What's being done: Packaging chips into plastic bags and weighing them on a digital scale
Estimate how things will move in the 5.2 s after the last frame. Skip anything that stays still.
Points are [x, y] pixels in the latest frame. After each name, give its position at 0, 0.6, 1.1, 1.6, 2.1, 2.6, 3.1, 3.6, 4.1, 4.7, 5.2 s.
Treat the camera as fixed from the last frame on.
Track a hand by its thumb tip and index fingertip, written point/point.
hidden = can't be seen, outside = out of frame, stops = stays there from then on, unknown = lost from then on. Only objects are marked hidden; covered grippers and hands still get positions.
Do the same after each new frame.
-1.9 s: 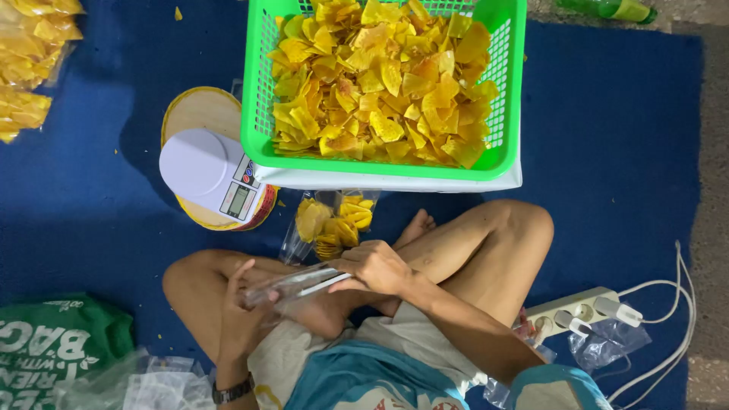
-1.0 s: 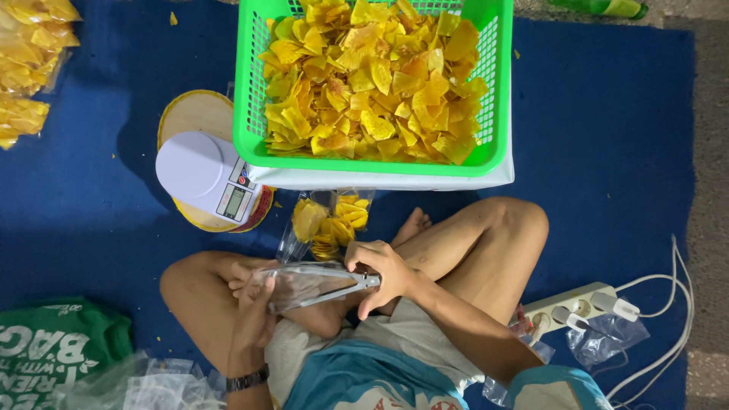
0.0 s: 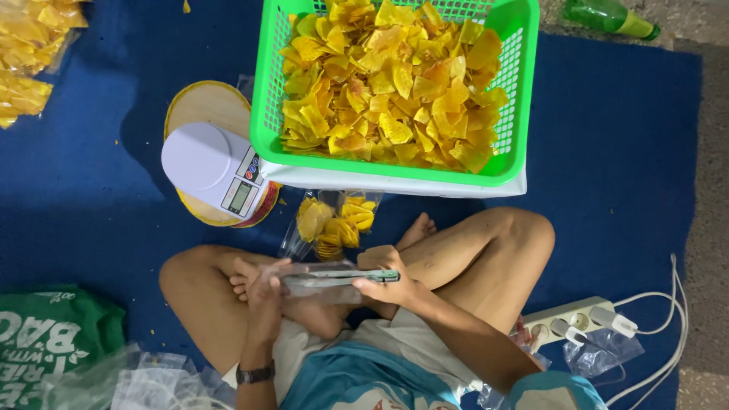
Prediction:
metal tongs: [339, 277] [335, 267] [335, 265] [333, 256] [330, 257] [335, 251] [325, 256] stops
small clear plastic bag: [313, 285] [307, 276] [307, 276] [309, 268] [306, 269] [301, 264] [302, 269] [303, 269] stops
left hand: [273, 279]/[291, 261] [297, 293]/[285, 261] [299, 290]/[289, 268] [316, 289]/[296, 265] [327, 282]/[301, 256] [309, 275]/[281, 252] [326, 271]/[276, 252] [327, 275]/[289, 252] [329, 279]/[297, 247] [323, 281]/[301, 260] [324, 279]/[304, 262]
right hand: [353, 280]/[378, 278] [358, 262]/[379, 268] [354, 254]/[382, 265] [360, 230]/[382, 251] [364, 225]/[369, 252] [365, 225]/[379, 253] [360, 228]/[368, 256] [364, 224]/[365, 258] [363, 230]/[374, 255] [359, 238]/[373, 260] [360, 238]/[378, 261]

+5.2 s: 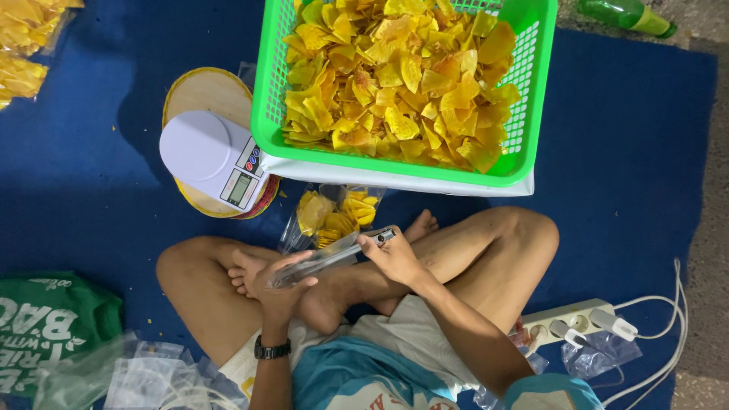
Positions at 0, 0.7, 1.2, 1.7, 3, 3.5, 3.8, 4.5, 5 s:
metal tongs: [330, 256] [333, 253] [332, 249] [331, 250] [341, 244] [351, 239] [357, 243] [388, 259] [557, 141]
small clear plastic bag: [308, 266] [310, 265] [310, 260] [309, 262] [314, 258] [309, 254] [300, 260] [289, 264] [285, 255]
left hand: [324, 277]/[304, 258] [322, 277]/[303, 256] [329, 275]/[304, 252] [327, 275]/[302, 253] [322, 270]/[306, 252] [310, 271]/[290, 256] [305, 264]/[286, 249] [301, 270]/[269, 255] [266, 280]/[265, 248]
right hand: [361, 236]/[379, 259] [361, 232]/[378, 258] [368, 218]/[376, 250] [367, 220]/[372, 251] [377, 212]/[384, 244] [391, 211]/[387, 241] [399, 218]/[393, 243] [445, 234]/[439, 234] [642, 177]/[603, 174]

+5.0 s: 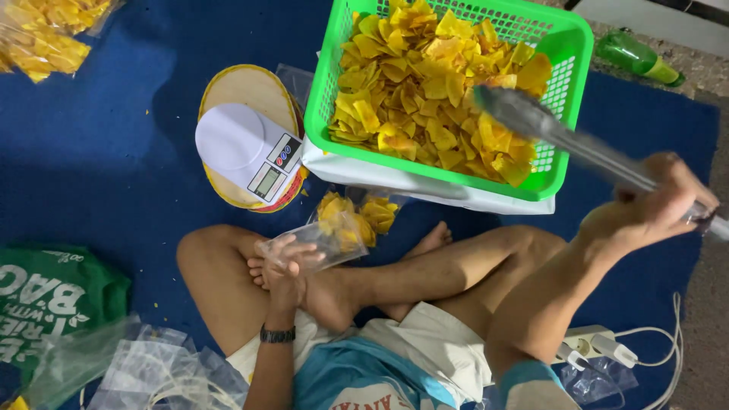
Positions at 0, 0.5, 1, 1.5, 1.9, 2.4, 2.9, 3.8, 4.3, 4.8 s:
metal tongs: [598, 157] [546, 135] [543, 125] [532, 113] [595, 112] [574, 126] [583, 131] [438, 212] [398, 221] [411, 225]
small clear plastic bag: [313, 247] [310, 240] [311, 239] [306, 238] [307, 236] [307, 234] [305, 233] [305, 234] [296, 236] [297, 234]
small bunch of yellow chips: hidden hidden hidden hidden hidden [537, 85] [542, 84] [332, 205] [311, 222] [318, 221]
left hand: [294, 268]/[293, 239] [292, 264]/[290, 235] [294, 264]/[290, 235] [289, 260]/[287, 232] [288, 260]/[287, 233] [286, 258]/[288, 231] [285, 256]/[286, 230] [271, 267]/[280, 229] [271, 269]/[276, 230] [273, 267]/[274, 230]
right hand: [680, 192]/[637, 191] [569, 159]/[577, 181] [552, 145]/[577, 117] [531, 131]/[557, 113] [586, 137]/[621, 109] [564, 125]/[588, 120] [581, 138]/[596, 130] [451, 216]/[454, 200] [403, 224]/[404, 207] [419, 229]/[419, 214]

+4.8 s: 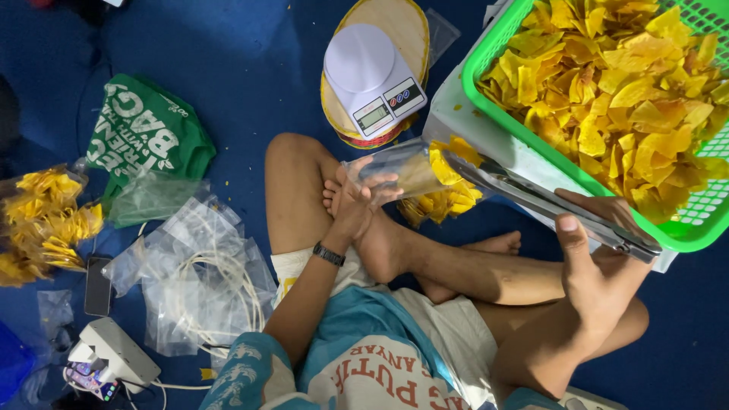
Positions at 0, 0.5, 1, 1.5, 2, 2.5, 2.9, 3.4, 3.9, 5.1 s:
metal tongs: [551, 204] [538, 195] [537, 196] [529, 191] [503, 191] [485, 192] [597, 202] [650, 177] [636, 164] outside
small clear plastic bag: [394, 173] [394, 174] [394, 177] [392, 177] [399, 182] [395, 188] [369, 181] [357, 172] [366, 172] [373, 173]
small bunch of yellow chips: [452, 161] [446, 162] [446, 166] [440, 161] [408, 178] [382, 190] [362, 185] [352, 181] [358, 180] [362, 181]
left hand: [363, 192]/[372, 160] [367, 193]/[372, 162] [368, 193]/[376, 161] [364, 196]/[374, 161] [369, 192]/[372, 161] [369, 195]/[371, 165] [329, 183]/[352, 161] [325, 178]/[351, 154] [332, 181]/[359, 159] [342, 184]/[363, 162]
right hand: [564, 211]/[564, 197] [548, 197]/[547, 186] [549, 200]/[550, 190] [541, 196]/[545, 185] [520, 196]/[525, 185] [486, 198]/[494, 187] [615, 238]/[636, 225] [629, 203]/[685, 170] [625, 184]/[656, 159] outside

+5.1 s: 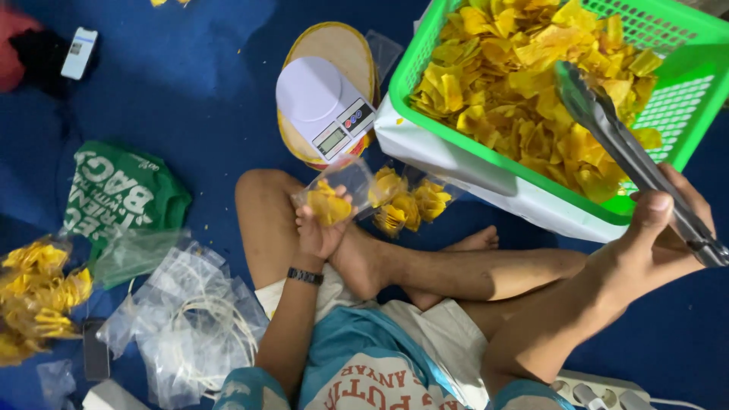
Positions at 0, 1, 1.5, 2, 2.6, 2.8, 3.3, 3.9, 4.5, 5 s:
metal tongs: [638, 162] [556, 163] [575, 175] [585, 160] [586, 169] [600, 164] [640, 170] [657, 176] [622, 141] [618, 128]
left hand: [307, 210]/[326, 185] [302, 208]/[328, 181] [300, 207]/[328, 182] [298, 204]/[329, 181] [296, 203]/[328, 179] stops
right hand: [661, 197]/[675, 179] [554, 182]/[574, 159] [571, 203]/[600, 166] [570, 185]/[614, 150] [567, 193]/[620, 156] [583, 185]/[633, 158] [636, 194]/[689, 174] [628, 197]/[697, 166] [598, 155]/[651, 138] [587, 141]/[650, 123]

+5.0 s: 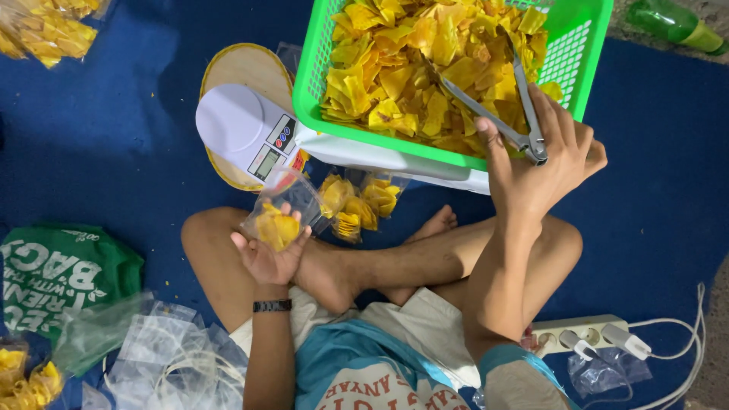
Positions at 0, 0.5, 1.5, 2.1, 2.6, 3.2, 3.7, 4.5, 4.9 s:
metal tongs: [501, 100] [531, 121] [506, 131] [518, 148] [510, 149] [518, 151] [556, 143] [566, 135] [564, 132]
right hand: [476, 119]/[530, 87] [517, 129]/[557, 109] [484, 141]/[509, 116] [504, 162]/[525, 133] [492, 168]/[517, 138] [498, 174]/[529, 134] [552, 159]/[568, 135] [549, 150]/[577, 124] [544, 154]/[588, 123]

